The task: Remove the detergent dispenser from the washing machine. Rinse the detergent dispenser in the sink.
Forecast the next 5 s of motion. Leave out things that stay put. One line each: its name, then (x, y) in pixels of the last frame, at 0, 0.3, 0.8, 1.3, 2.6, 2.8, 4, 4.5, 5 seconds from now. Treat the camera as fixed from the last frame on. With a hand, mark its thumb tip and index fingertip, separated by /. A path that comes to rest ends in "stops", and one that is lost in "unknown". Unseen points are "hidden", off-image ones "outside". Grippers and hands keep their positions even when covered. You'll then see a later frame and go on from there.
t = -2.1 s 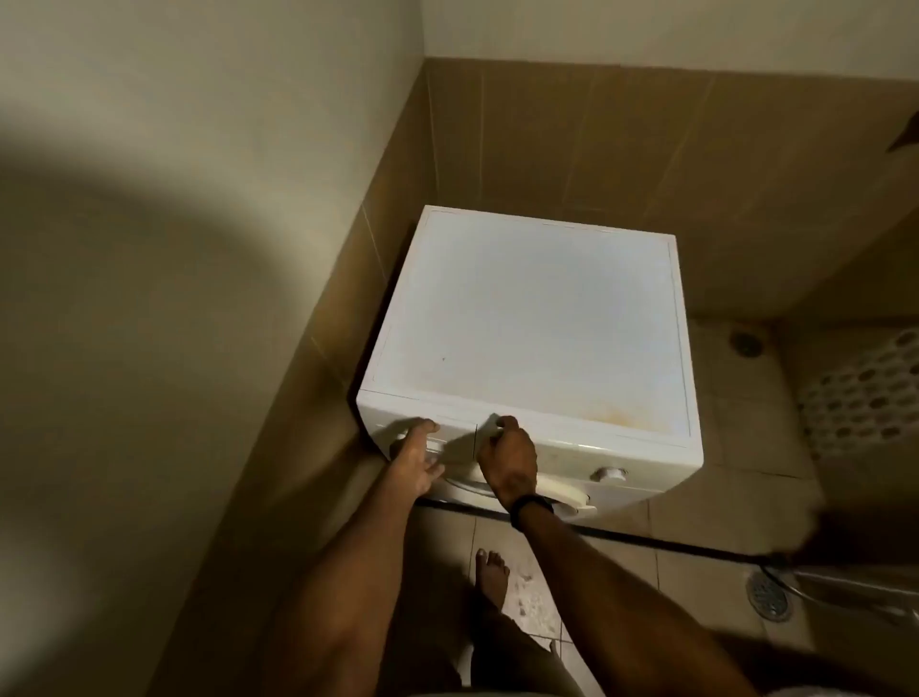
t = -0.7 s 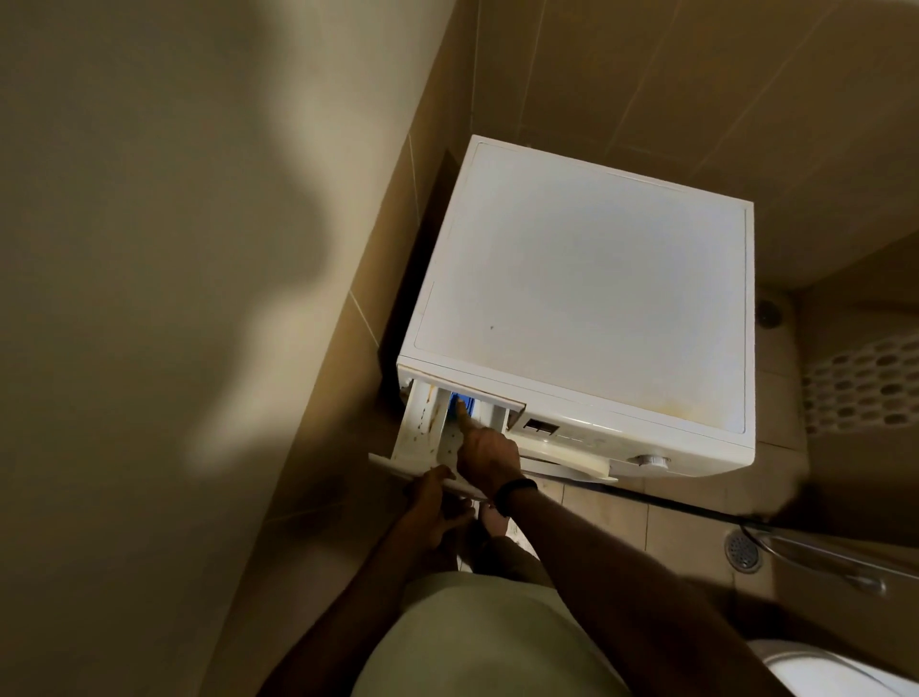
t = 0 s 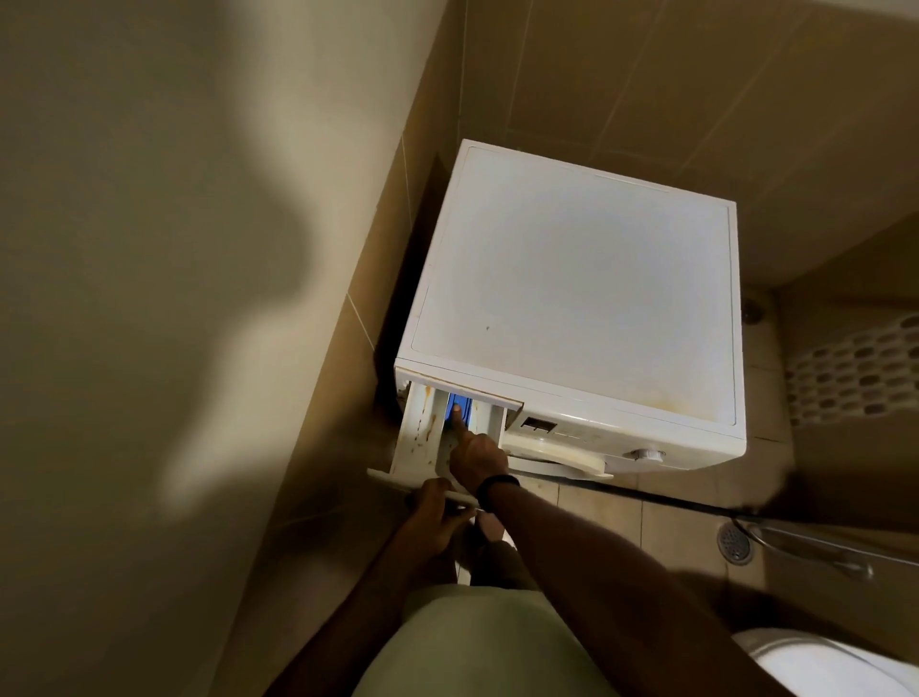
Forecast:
white detergent drawer with blue insert: (445, 446) (435, 490) (549, 573) outside outside outside outside outside outside
right hand: (460, 449)/(461, 406) (447, 499)/(455, 454) (631, 563)/(635, 547) outside unknown

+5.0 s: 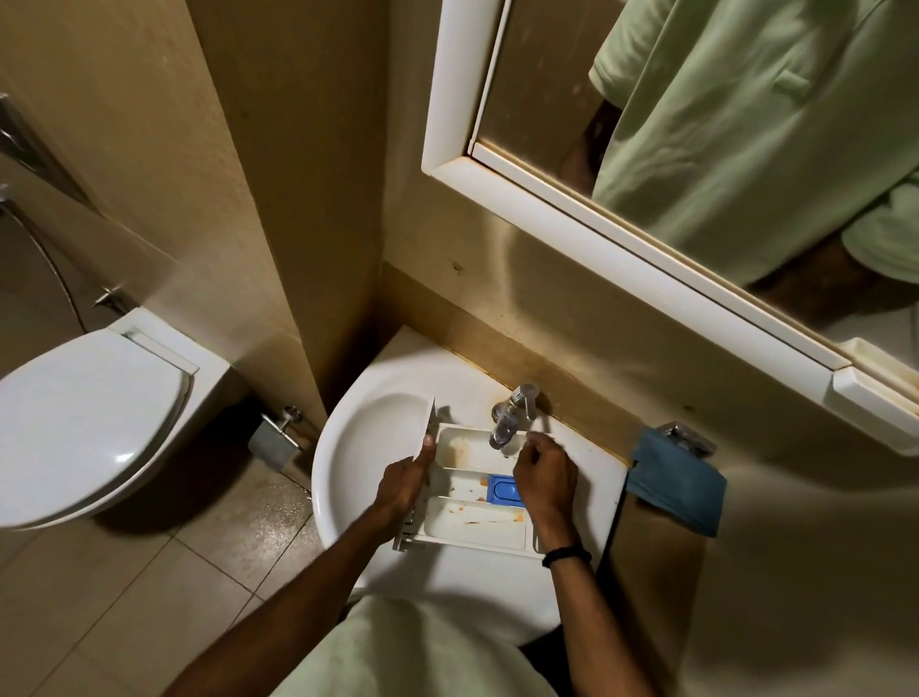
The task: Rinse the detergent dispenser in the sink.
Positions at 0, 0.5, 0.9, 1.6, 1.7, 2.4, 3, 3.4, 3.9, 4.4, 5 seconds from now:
left hand: (433, 433)/(430, 484) (430, 431)/(435, 486) (430, 435)/(432, 490) (432, 435)/(426, 487) (433, 433)/(429, 490) (435, 438)/(432, 484) (436, 436)/(432, 470) (441, 438)/(430, 493) (451, 437)/(442, 478) (442, 436)/(430, 477) (440, 436)/(437, 479)
right hand: (531, 447)/(523, 441) (439, 467)/(445, 462) (444, 493)/(455, 500) (462, 494)/(473, 503) (465, 477)/(476, 487) (465, 478)/(473, 502) (467, 478)/(473, 497) (478, 472)/(506, 457) (468, 460)/(491, 435) (488, 480)/(502, 463) (482, 470)/(481, 495)

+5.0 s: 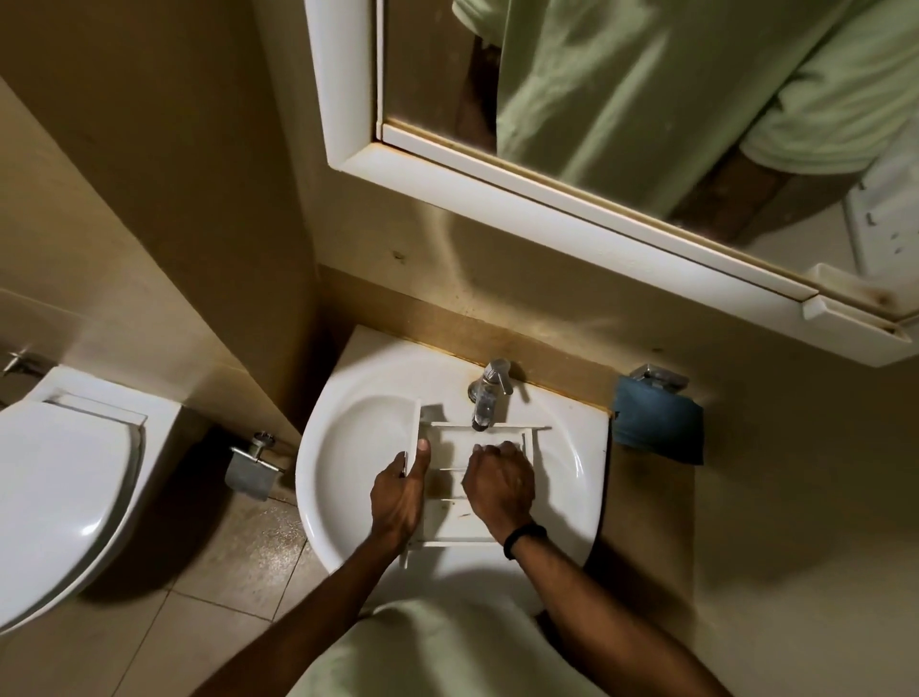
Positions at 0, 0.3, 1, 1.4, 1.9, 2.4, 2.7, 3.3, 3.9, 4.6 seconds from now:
white detergent drawer with blue insert: (470, 484) (469, 482) (470, 480) (458, 494) (447, 511) (460, 501) (467, 505) (471, 481) (476, 477) (465, 482)
left hand: (420, 435)/(427, 476) (419, 436)/(425, 479) (419, 435)/(429, 477) (409, 460)/(405, 497) (360, 485)/(370, 521) (450, 437)/(408, 402) (468, 421)/(436, 453) (447, 396)/(433, 438) (445, 397)/(435, 439) (419, 405)/(427, 437)
right hand: (470, 455)/(474, 479) (480, 453)/(481, 478) (445, 469)/(451, 467) (518, 513)/(552, 498) (487, 520)/(492, 505) (477, 477)/(477, 475) (464, 445)/(472, 431) (485, 450)/(496, 451) (449, 451)/(447, 453) (477, 448)/(478, 455)

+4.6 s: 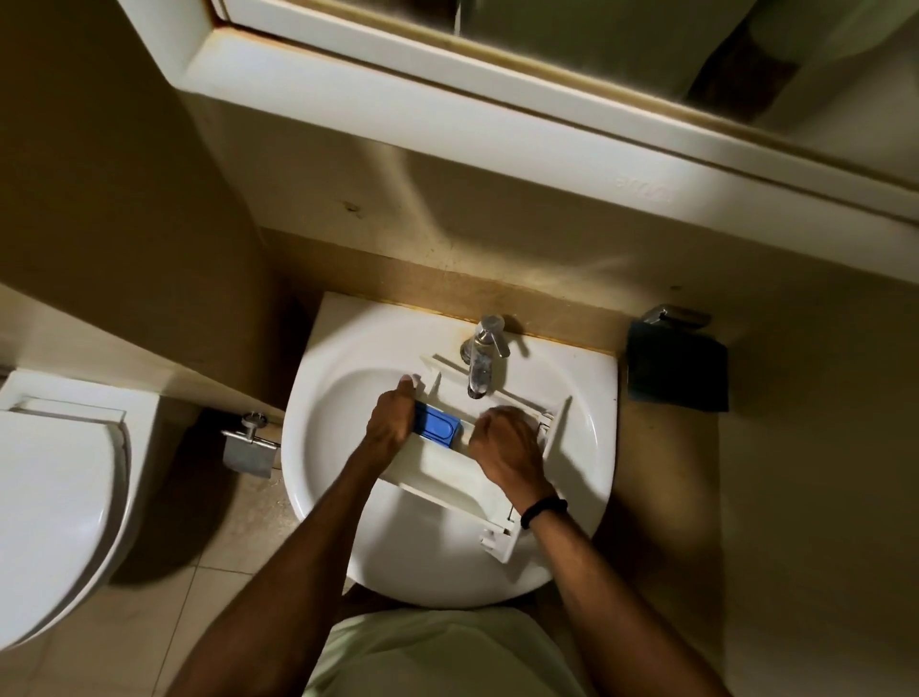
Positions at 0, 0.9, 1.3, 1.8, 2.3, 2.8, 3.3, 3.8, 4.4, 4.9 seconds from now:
white detergent drawer with blue insert: (467, 448) (474, 451) (472, 446) (473, 459) (481, 454) (484, 455) (477, 448) (478, 448) (471, 450) (464, 456)
left hand: (407, 374)/(421, 404) (425, 381)/(415, 414) (424, 383)/(413, 414) (424, 388)/(409, 414) (430, 386)/(413, 410) (433, 385)/(418, 411) (432, 366)/(427, 404) (437, 370)/(429, 401) (429, 376)/(414, 412) (449, 372)/(425, 409)
right hand: (476, 415)/(477, 420) (474, 429)/(469, 441) (467, 455)/(465, 457) (461, 395)/(492, 432) (453, 390)/(484, 412) (460, 391)/(482, 422) (445, 423)/(445, 415) (474, 447)/(477, 427) (469, 451)/(456, 417) (500, 422)/(514, 398)

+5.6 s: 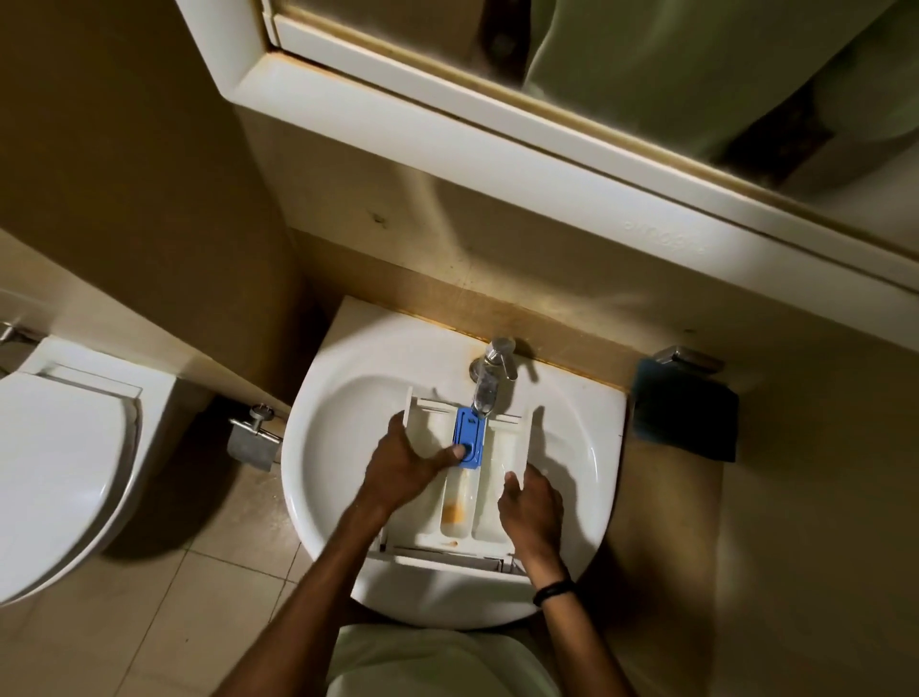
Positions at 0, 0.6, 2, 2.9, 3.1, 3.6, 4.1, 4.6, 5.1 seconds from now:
right hand: (512, 473)/(510, 471) (509, 464)/(508, 464) (463, 516)/(451, 512) (482, 516)/(458, 506) (514, 516)/(498, 475) (401, 513)/(448, 479) (407, 506)/(453, 470) stops

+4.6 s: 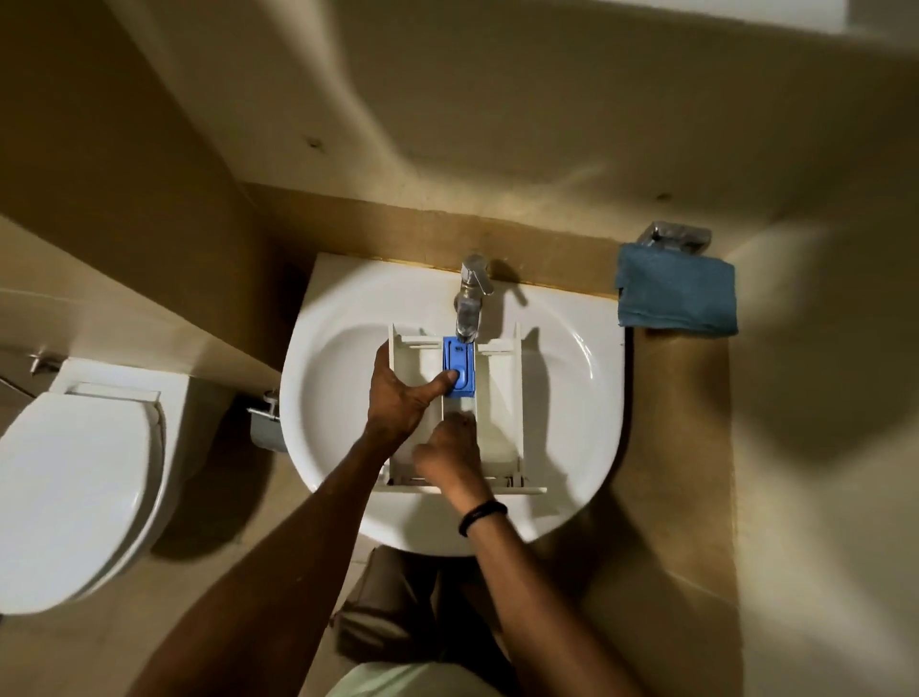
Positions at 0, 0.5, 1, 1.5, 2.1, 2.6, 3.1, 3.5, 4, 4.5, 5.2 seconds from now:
white detergent drawer with blue insert: (457, 411) (458, 408) (461, 411) (463, 411) (463, 411) (462, 409) (455, 440) (444, 458) (403, 437) (427, 406) (449, 399)
left hand: (455, 376)/(411, 349) (455, 373)/(408, 342) (455, 373)/(407, 342) (455, 373)/(405, 343) (455, 373)/(402, 347) (452, 375)/(421, 375) (435, 387)/(408, 427) (384, 414)/(378, 435) (379, 437)/(322, 457) (328, 383)/(359, 407) (436, 392)/(395, 407)
right hand: (415, 443)/(450, 404) (415, 444)/(451, 401) (421, 441)/(450, 404) (425, 451)/(442, 423) (478, 456)/(541, 427) (439, 462)/(526, 420) (522, 436)/(527, 445) (517, 436)/(531, 459) (476, 438)/(476, 421) (507, 382)/(493, 355) (467, 326)/(489, 340)

